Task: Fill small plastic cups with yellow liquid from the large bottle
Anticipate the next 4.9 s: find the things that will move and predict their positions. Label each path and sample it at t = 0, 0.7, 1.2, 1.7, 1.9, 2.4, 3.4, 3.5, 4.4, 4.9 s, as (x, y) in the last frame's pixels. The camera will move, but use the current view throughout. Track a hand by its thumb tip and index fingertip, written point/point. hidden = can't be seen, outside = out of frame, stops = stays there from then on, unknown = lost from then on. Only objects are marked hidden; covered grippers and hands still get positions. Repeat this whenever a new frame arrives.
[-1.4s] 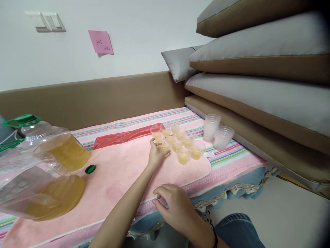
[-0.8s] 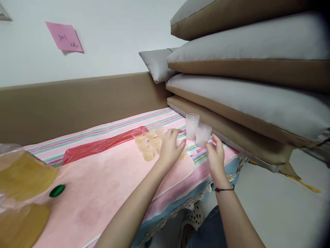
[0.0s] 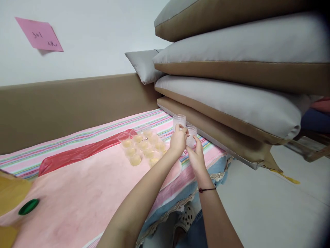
small clear plastic cup: (191, 133) (189, 131) (185, 116) (104, 169) (101, 191) (104, 203) stops
left hand: (186, 135)/(189, 135) (185, 131)/(187, 130) (180, 118)/(182, 118) (96, 172)/(100, 173) (82, 201)/(85, 200) (81, 216)/(87, 208) outside/(37, 247) outside unknown
right hand: (186, 145)/(192, 136) (182, 145)/(191, 136) (184, 146)/(194, 137) (179, 146)/(191, 138) (172, 152)/(186, 141) (153, 169)/(169, 148) (126, 198)/(142, 165) (119, 203)/(133, 170) outside outside

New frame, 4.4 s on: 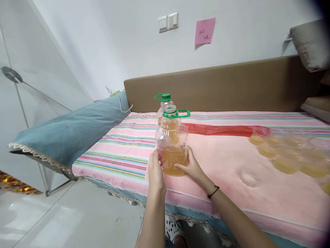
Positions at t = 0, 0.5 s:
large uncapped bottle of yellow liquid: (172, 145) (186, 139)
right hand: (174, 163)/(182, 144) (182, 159)/(193, 141)

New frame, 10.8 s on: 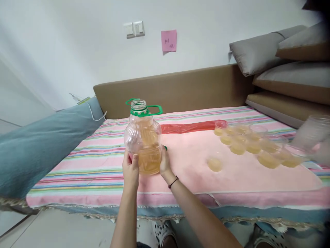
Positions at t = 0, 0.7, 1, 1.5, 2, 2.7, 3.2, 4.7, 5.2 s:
large uncapped bottle of yellow liquid: (144, 140) (139, 144) stops
small clear plastic cup: (216, 162) (216, 162) (216, 162) (217, 160) (232, 157) (251, 153) stops
left hand: (136, 152)/(136, 145) (120, 159)/(124, 155) (170, 155)/(157, 150) (218, 164)/(207, 154) (237, 163)/(229, 153) (259, 165)/(250, 148) (256, 164)/(242, 149) outside outside/(321, 88)
right hand: (162, 144)/(155, 147) (180, 141)/(175, 134) (286, 125)/(264, 123) (236, 160)/(227, 162) (256, 161)/(243, 159) (276, 159)/(264, 157) (287, 159)/(270, 158) unknown

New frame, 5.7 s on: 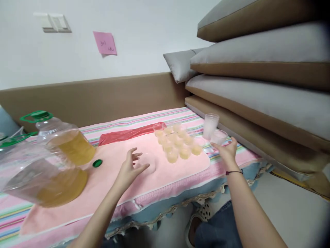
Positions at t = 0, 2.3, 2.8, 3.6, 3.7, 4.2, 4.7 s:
large uncapped bottle of yellow liquid: (41, 178) (40, 171) (83, 190) (168, 231) (186, 220) (190, 218) (184, 209)
small clear plastic cup: (148, 164) (148, 172) stops
short stack of clear plastic cups: (219, 138) hidden (210, 145) stops
right hand: (210, 142)/(230, 136) (40, 220)/(69, 172) outside/(117, 183) unknown

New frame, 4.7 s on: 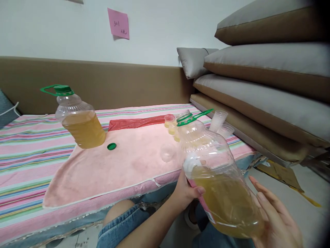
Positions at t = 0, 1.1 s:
large uncapped bottle of yellow liquid: (217, 176) (222, 180)
left hand: (207, 192)/(206, 163) (212, 198)/(209, 169)
right hand: (257, 191)/(252, 182) (256, 204)/(249, 175)

